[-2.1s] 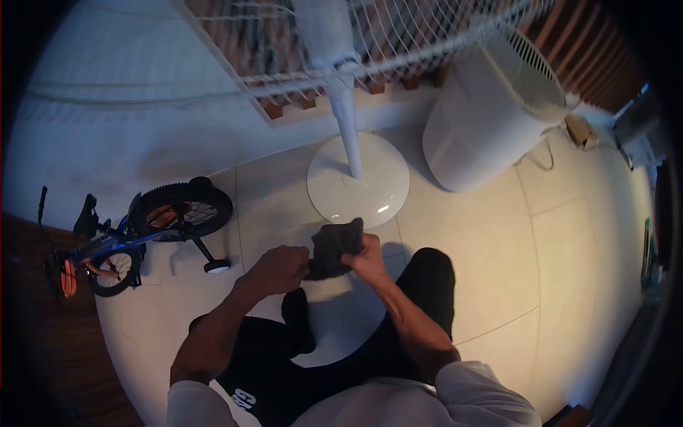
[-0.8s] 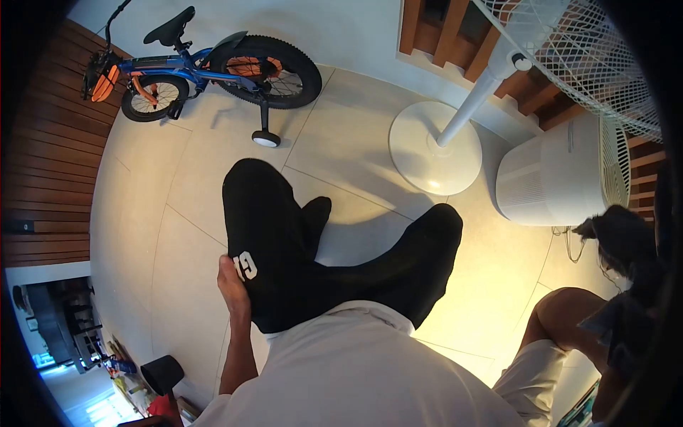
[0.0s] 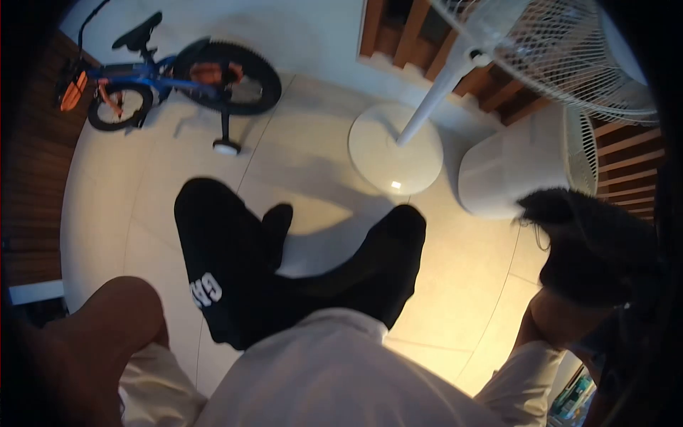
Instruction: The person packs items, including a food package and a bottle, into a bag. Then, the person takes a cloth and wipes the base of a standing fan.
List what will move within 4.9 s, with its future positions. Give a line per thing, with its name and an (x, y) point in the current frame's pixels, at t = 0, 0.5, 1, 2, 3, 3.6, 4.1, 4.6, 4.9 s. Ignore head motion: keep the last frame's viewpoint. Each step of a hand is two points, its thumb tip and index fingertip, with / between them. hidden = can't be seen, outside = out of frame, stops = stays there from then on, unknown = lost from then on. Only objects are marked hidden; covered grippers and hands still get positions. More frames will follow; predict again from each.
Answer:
dark grey cloth: (592, 251) hidden (636, 289) (365, 217) (386, 169) (400, 162) (406, 146) (402, 166) (404, 188)
left hand: (38, 280)/(27, 211) (188, 186)/(189, 127) (135, 221)/(78, 129) (355, 194)/(347, 198) (331, 126)/(322, 123) (332, 138)/(353, 131) (344, 102)/(351, 112) (356, 154)/(359, 143) (405, 212)/(402, 179)
right hand: (559, 353)/(607, 309) (565, 355)/(608, 326) unknown

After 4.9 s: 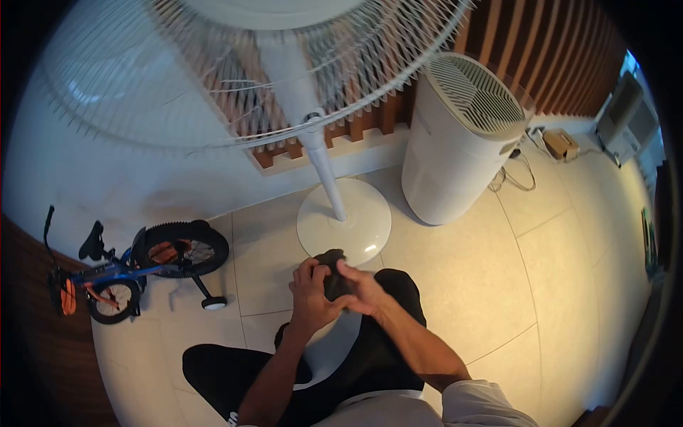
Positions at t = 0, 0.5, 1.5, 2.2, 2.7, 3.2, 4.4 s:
dark grey cloth: (335, 274) (316, 271) (366, 214) (331, 194) (317, 202) (312, 227) (358, 259)
left hand: (350, 291)/(326, 270) (321, 279)/(313, 273) (376, 225)/(375, 208) (335, 202)/(329, 191) (318, 219)/(318, 209) (320, 238)/(317, 223) (350, 251)/(354, 247)
right hand: (341, 260)/(322, 264) (375, 259)/(381, 247) (365, 259)/(376, 236) (366, 258)/(376, 235) (366, 257)/(375, 235) (366, 257)/(375, 234) (370, 263)/(376, 236)

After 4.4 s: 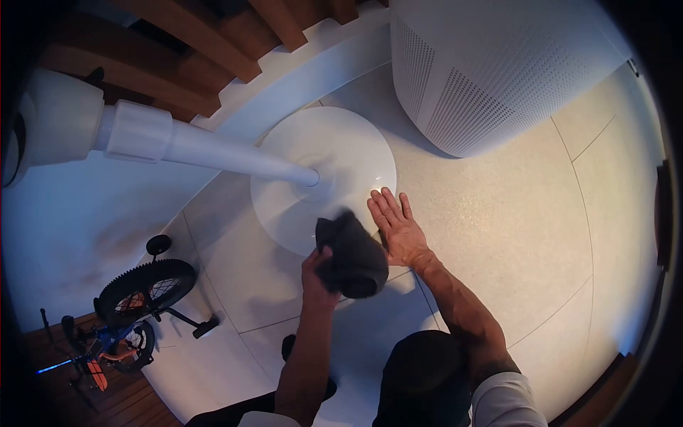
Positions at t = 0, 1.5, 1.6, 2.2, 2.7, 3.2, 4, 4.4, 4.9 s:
dark grey cloth: (351, 256) (302, 218) (278, 202) (342, 185) (334, 243) (286, 238) (263, 210) (345, 175) (369, 147)
left hand: (333, 248)/(340, 233) (321, 236)/(304, 205) (297, 199)/(277, 178) (367, 203)/(364, 174) (339, 273)/(358, 247) (308, 244)/(284, 227) (283, 208)/(265, 189) (366, 199)/(374, 167) (386, 169)/(397, 150)

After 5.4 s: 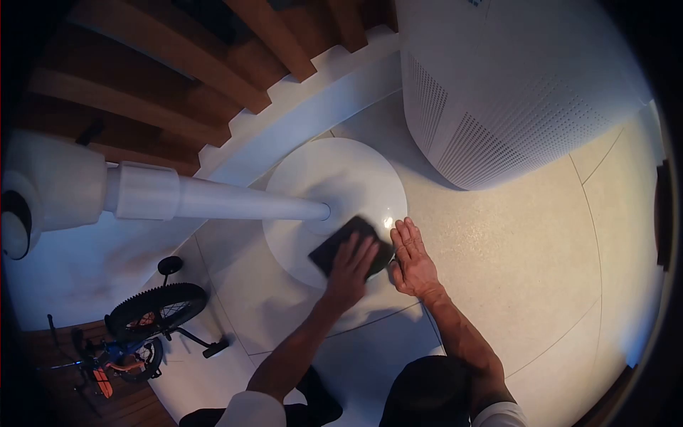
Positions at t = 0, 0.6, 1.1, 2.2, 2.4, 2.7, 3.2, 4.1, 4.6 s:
dark grey cloth: (350, 248) (288, 171) (271, 214) (357, 282) (372, 328) (344, 338) (355, 333) (312, 275) (286, 281)
left hand: (360, 272)/(374, 244) (303, 177)/(299, 156) (286, 216)/(279, 196) (361, 305)/(364, 281) (366, 328)/(365, 317) (312, 337)/(336, 319) (345, 342)/(341, 327) (268, 317)/(270, 311) (267, 278)/(267, 264)
right hand: (396, 263)/(397, 232) (396, 262)/(398, 229) (394, 264)/(395, 229) (395, 265)/(394, 231) (394, 267)/(390, 234) (379, 301)/(377, 292) (368, 324)/(360, 316) (328, 304)/(311, 298) (298, 296)/(280, 287)

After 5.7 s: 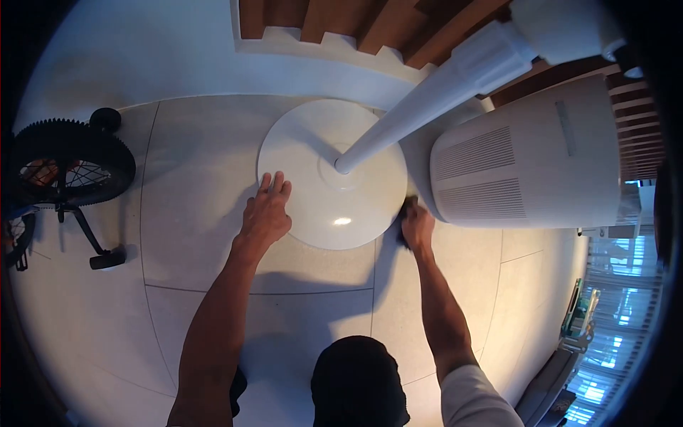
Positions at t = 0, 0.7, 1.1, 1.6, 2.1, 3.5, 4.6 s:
dark grey cloth: (408, 219) (382, 234) (362, 252) (323, 225) (415, 276) (382, 234) (324, 245)
left hand: (275, 211)/(285, 184) (272, 214)/(286, 185) (274, 213)/(284, 188) (268, 210)/(285, 184) (278, 206)/(283, 185) (286, 203)/(285, 181) (276, 204)/(288, 180)
right hand: (409, 209)/(412, 196) (386, 244)/(387, 232) (373, 272)/(362, 258) (331, 246)/(318, 230) (418, 271)/(416, 263) (389, 216)/(391, 226) (327, 261)/(314, 249)

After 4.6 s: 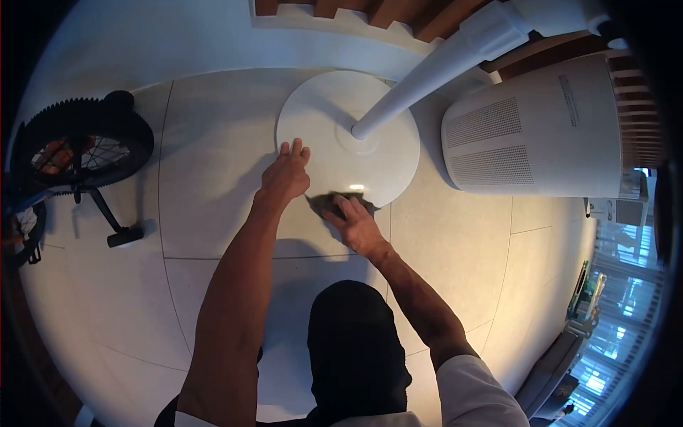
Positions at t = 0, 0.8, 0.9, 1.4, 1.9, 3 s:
dark grey cloth: (341, 206) (341, 179) (332, 205) (405, 203) (306, 242) (388, 254)
right hand: (345, 222)/(332, 210) (338, 189)/(329, 176) (345, 223)/(333, 211) (415, 194)/(413, 196) (311, 218)/(312, 220) (390, 264)/(384, 248)

